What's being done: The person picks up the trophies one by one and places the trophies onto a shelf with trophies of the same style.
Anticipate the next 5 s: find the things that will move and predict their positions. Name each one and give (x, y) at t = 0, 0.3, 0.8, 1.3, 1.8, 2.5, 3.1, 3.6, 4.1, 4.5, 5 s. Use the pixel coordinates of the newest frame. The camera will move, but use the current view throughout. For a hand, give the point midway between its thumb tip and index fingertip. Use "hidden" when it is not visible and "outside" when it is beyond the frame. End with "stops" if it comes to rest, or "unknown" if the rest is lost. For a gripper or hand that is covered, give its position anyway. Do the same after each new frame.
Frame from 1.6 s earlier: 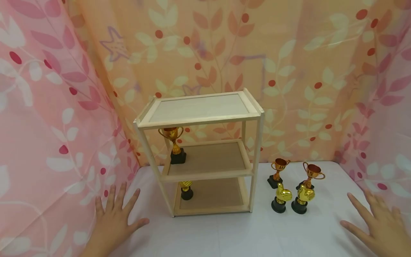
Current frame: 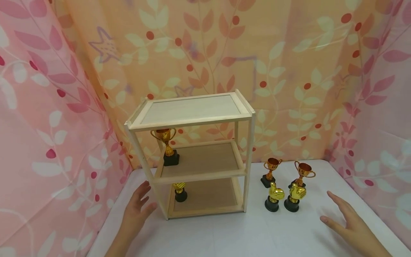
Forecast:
gold thumbs-up trophy: (295, 196) (295, 196) (295, 196) (295, 196) (295, 196) (295, 197) (298, 195) (305, 188) (298, 188) (281, 193) (257, 201)
left hand: (150, 192) (153, 192) (158, 195) (160, 198) stops
right hand: (326, 204) (320, 204) (313, 203) (304, 203) (300, 202) (296, 201) (299, 200) (305, 194) (298, 193) (280, 197) (256, 204)

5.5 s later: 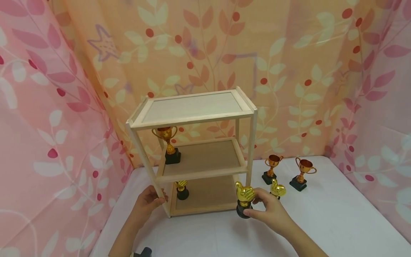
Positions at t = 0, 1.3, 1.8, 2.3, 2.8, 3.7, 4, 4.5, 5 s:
gold thumbs-up trophy: (244, 200) (211, 192) (206, 188) (198, 187) stops
right hand: (244, 205) (211, 196) (205, 191) (197, 188) (197, 188) (203, 188) (206, 190) (213, 203) (219, 210)

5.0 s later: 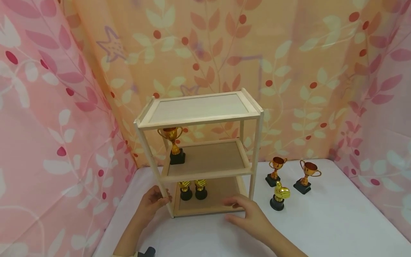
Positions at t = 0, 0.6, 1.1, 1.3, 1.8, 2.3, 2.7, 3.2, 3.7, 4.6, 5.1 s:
right hand: (223, 211) (241, 203) (260, 188) (267, 184) (276, 180) (280, 182) (283, 187) (283, 195) (282, 199) (279, 199) (281, 193)

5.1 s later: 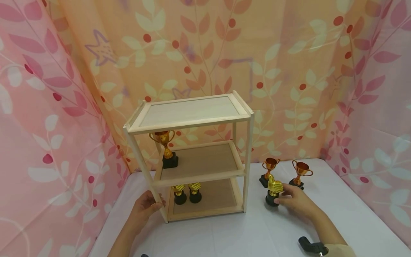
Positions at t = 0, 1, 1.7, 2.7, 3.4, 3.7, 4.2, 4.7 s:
gold thumbs-up trophy: (274, 191) (276, 178) (269, 182) (241, 199) (226, 206) (220, 198) (215, 194) (213, 191)
right hand: (274, 193) (276, 182) (269, 187) (240, 204) (226, 209) (220, 202) (215, 197) (213, 192)

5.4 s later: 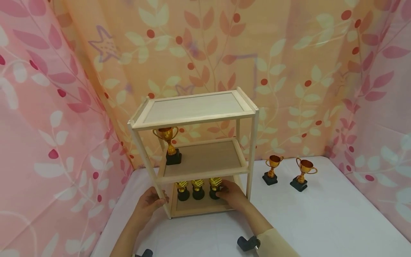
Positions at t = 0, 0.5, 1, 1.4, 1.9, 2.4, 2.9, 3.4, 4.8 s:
right hand: (216, 189) (216, 189) (218, 191) (223, 196) (231, 211) (252, 210) (285, 181) (323, 164) (305, 182)

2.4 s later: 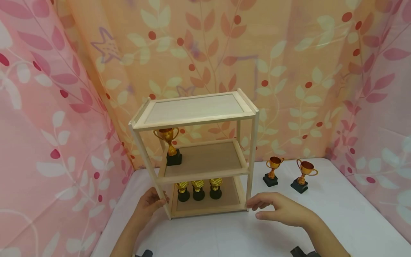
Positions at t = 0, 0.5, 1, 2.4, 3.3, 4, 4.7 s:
bronze two-handled cup trophy: (303, 176) (303, 176) (303, 176) (303, 175) (303, 175) (315, 168) (320, 155)
right hand: (252, 211) (286, 183) (324, 166) (306, 184) (304, 185) (316, 177) (318, 165)

